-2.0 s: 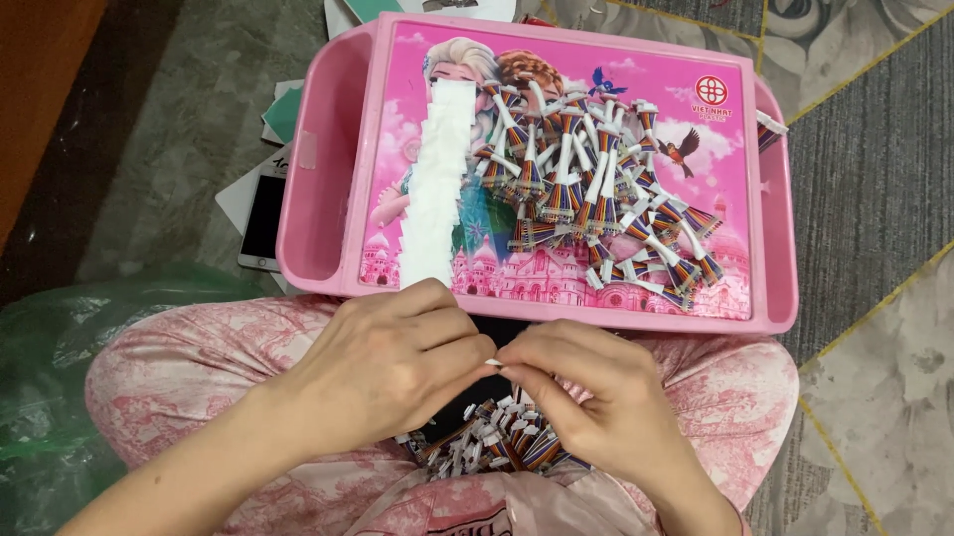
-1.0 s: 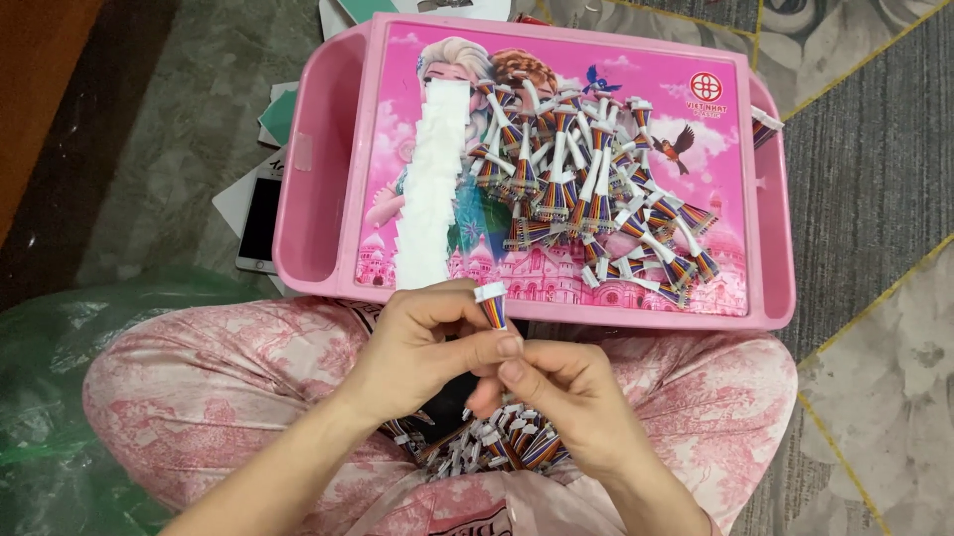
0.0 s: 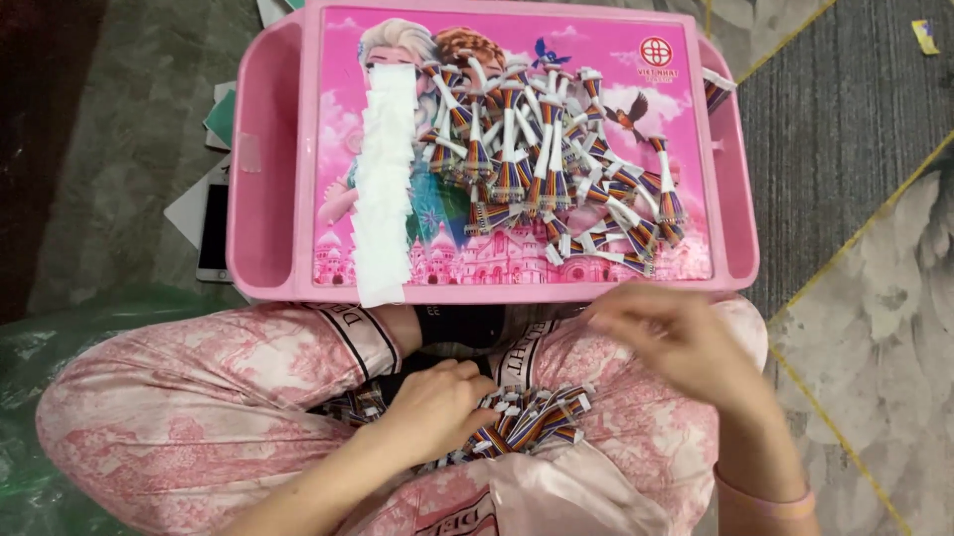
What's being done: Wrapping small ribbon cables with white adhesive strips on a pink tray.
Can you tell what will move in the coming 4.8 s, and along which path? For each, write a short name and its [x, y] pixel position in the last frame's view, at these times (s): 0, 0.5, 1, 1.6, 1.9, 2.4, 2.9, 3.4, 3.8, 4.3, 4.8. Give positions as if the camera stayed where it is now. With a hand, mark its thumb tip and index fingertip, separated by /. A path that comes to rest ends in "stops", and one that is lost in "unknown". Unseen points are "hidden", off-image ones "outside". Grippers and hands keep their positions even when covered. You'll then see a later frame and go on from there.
small multicolored ribbon cable: hidden hidden [516, 388] [505, 380] [488, 422] [476, 247] [466, 240] [464, 241] [456, 242] [476, 246] [487, 270]
white adhesive strip: hidden hidden hidden hidden hidden hidden hidden hidden hidden [418, 272] [421, 316]
left hand: [487, 414]/[487, 390] [507, 403]/[507, 386] [515, 374]/[518, 351] [490, 378]/[504, 325] [479, 426]/[485, 418] [360, 216]/[357, 205] [359, 178]/[356, 178] [368, 192]/[364, 171] [376, 218]/[371, 229] [422, 264]/[400, 244] [407, 309]/[413, 310]
right hand: [598, 323]/[584, 321] [586, 386]/[586, 378] [546, 371]/[534, 314] [516, 394]/[484, 397] [500, 436]/[476, 446] [470, 259]/[462, 254] [465, 253]/[456, 248] [461, 252]/[451, 250] [457, 256]/[445, 251] [475, 253]/[462, 270] [498, 293]/[476, 283]

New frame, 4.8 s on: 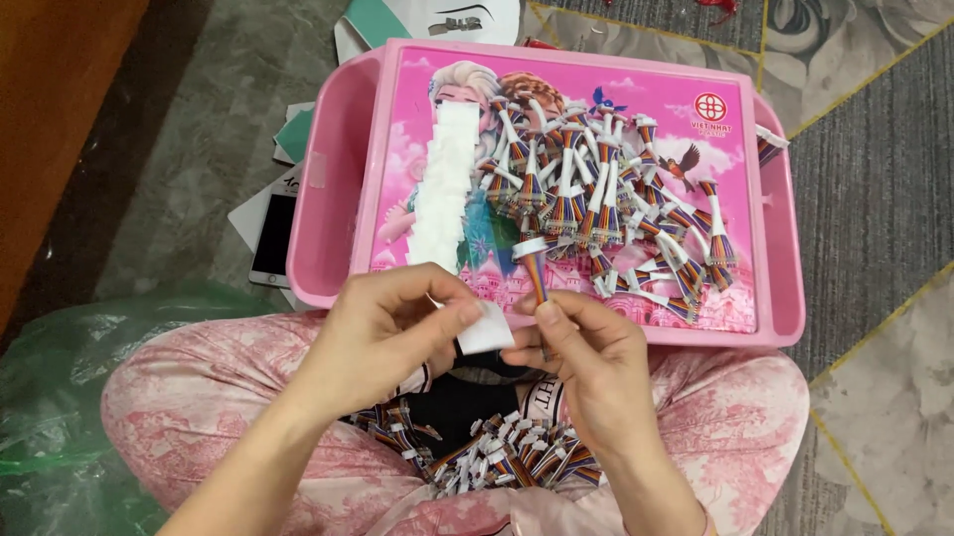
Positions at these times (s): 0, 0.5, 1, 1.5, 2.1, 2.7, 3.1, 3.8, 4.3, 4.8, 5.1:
small multicolored ribbon cable: [540, 290] [511, 303] [508, 302] [496, 316] [489, 365] [528, 399] [522, 380] [529, 385] [662, 234] stops
white adhesive strip: [481, 328] [504, 324] [499, 322] [496, 327] [500, 349] [538, 394] [521, 380] [529, 385] hidden hidden hidden
small multicolored ribbon cable: hidden hidden hidden hidden hidden hidden hidden hidden hidden [595, 411] [578, 390]
left hand: [469, 319]/[473, 321] [510, 320]/[498, 327] [508, 325]/[498, 327] [513, 319]/[483, 331] [484, 387]/[498, 374] [518, 432]/[498, 415] [513, 390]/[503, 380] [512, 394]/[516, 370] [589, 425]/[585, 405] [580, 387]/[597, 370] [572, 365]/[586, 332]
right hand: [550, 313]/[527, 302] [522, 338]/[506, 306] [534, 343]/[530, 321] [523, 355]/[519, 339] [523, 391]/[517, 376] [540, 403]/[534, 392] [538, 396]/[532, 378] [535, 397]/[517, 388] [701, 259]/[707, 229] [605, 408]/[577, 396] [578, 403]/[559, 399]

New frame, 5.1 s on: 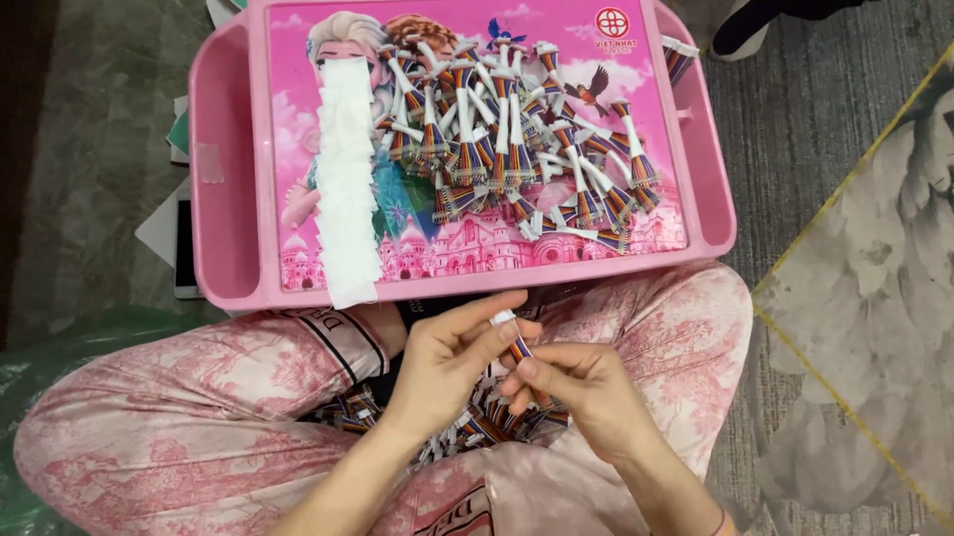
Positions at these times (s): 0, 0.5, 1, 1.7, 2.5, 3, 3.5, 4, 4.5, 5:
small multicolored ribbon cable: [523, 357] [522, 378] [505, 359] [490, 244] [489, 248] [487, 246] [488, 249] [488, 247] [491, 286] [456, 286]
white adhesive strip: hidden hidden hidden hidden hidden hidden hidden [368, 295] [453, 311] [453, 310]
left hand: [510, 334]/[522, 297] [515, 384]/[535, 364] [463, 363]/[471, 342] [326, 217]/[324, 217] [326, 210]/[320, 216] [332, 228]/[320, 214] [356, 263]/[353, 258] [347, 340]/[335, 324] [429, 315]/[440, 291] [465, 309]/[461, 316]
right hand: [526, 369]/[508, 369] [531, 391]/[508, 401] [516, 380]/[496, 383] [493, 253]/[483, 250] [492, 257]/[482, 254] [491, 256]/[480, 254] [491, 258]/[482, 254] [499, 268]/[481, 263] [502, 307]/[485, 304] [472, 319]/[456, 293]

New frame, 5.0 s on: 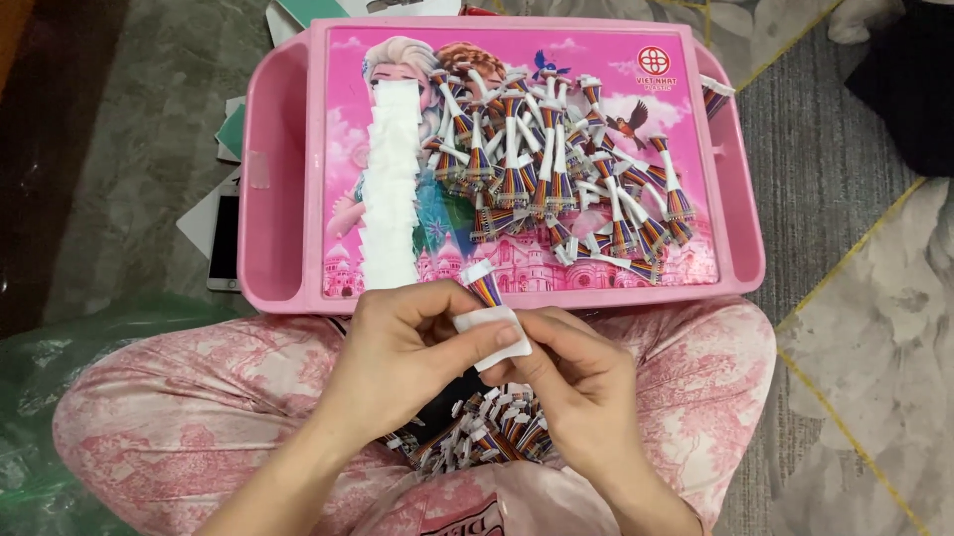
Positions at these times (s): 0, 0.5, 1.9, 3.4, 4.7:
small multicolored ribbon cable: [496, 313] [496, 308] [509, 371] [614, 194] hidden
white adhesive strip: [493, 337] [486, 330] [508, 371] [614, 194] hidden
left hand: [506, 337]/[501, 343] [507, 328]/[487, 340] [482, 407]/[486, 386] [504, 383]/[507, 325] [515, 346]/[523, 332]
right hand: [510, 346]/[494, 318] [524, 348]/[520, 320] [531, 382]/[521, 366] [634, 214]/[639, 192] [536, 384]/[508, 401]

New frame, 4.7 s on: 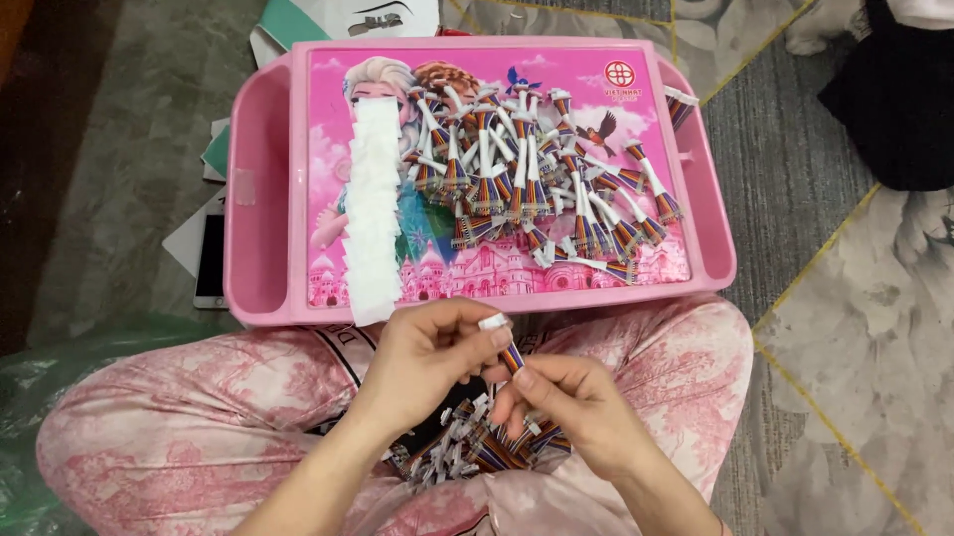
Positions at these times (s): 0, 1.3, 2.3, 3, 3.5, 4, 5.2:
small multicolored ribbon cable: [516, 366] [493, 394] [475, 245] [464, 240] [461, 238] stops
left hand: [500, 342]/[508, 329] [485, 405]/[492, 395] [328, 282]/[335, 272] [340, 259]/[333, 250] [352, 269]/[346, 261] [350, 253]/[344, 248] [354, 256]/[354, 254]
right hand: [522, 377]/[496, 396] [500, 419]/[475, 445] [481, 269]/[472, 255] [469, 255]/[466, 241] [462, 246]/[457, 253] stops

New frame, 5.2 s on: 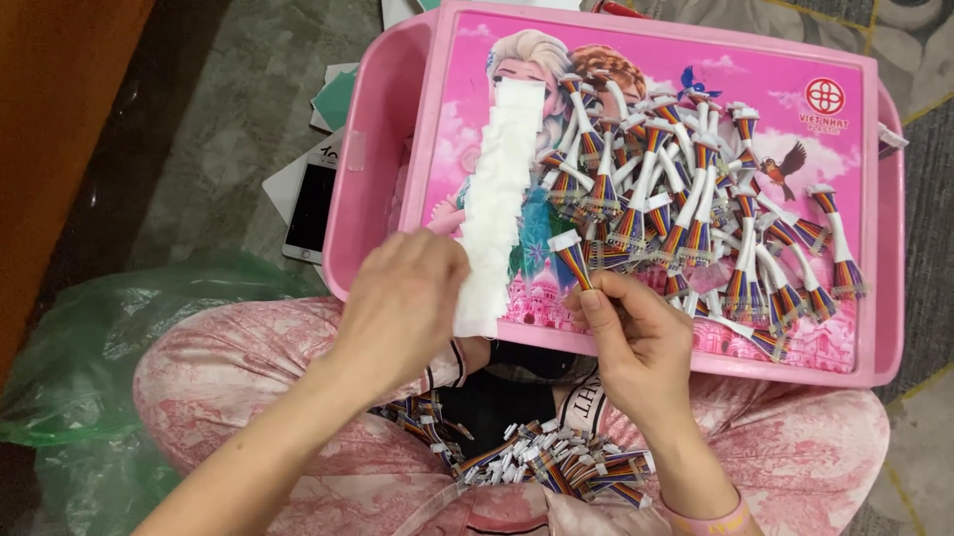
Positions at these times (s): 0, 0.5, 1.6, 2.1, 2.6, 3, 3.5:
small multicolored ribbon cable: [583, 280] [582, 283] [577, 281] [576, 286] [578, 282] [576, 277] [578, 383]
white adhesive strip: hidden hidden hidden hidden hidden [498, 384] [513, 425]
left hand: [455, 274]/[454, 270] [486, 276]/[465, 267] [461, 275]/[454, 258] [488, 283]/[468, 280] [477, 288]/[479, 278] [470, 393]/[471, 381] [513, 430]/[445, 272]
right hand: [587, 293]/[577, 293] [588, 294]/[575, 296] [585, 293]/[573, 295] [582, 296]/[570, 300] [584, 294]/[571, 296] [580, 298]/[578, 278] [588, 411]/[558, 398]

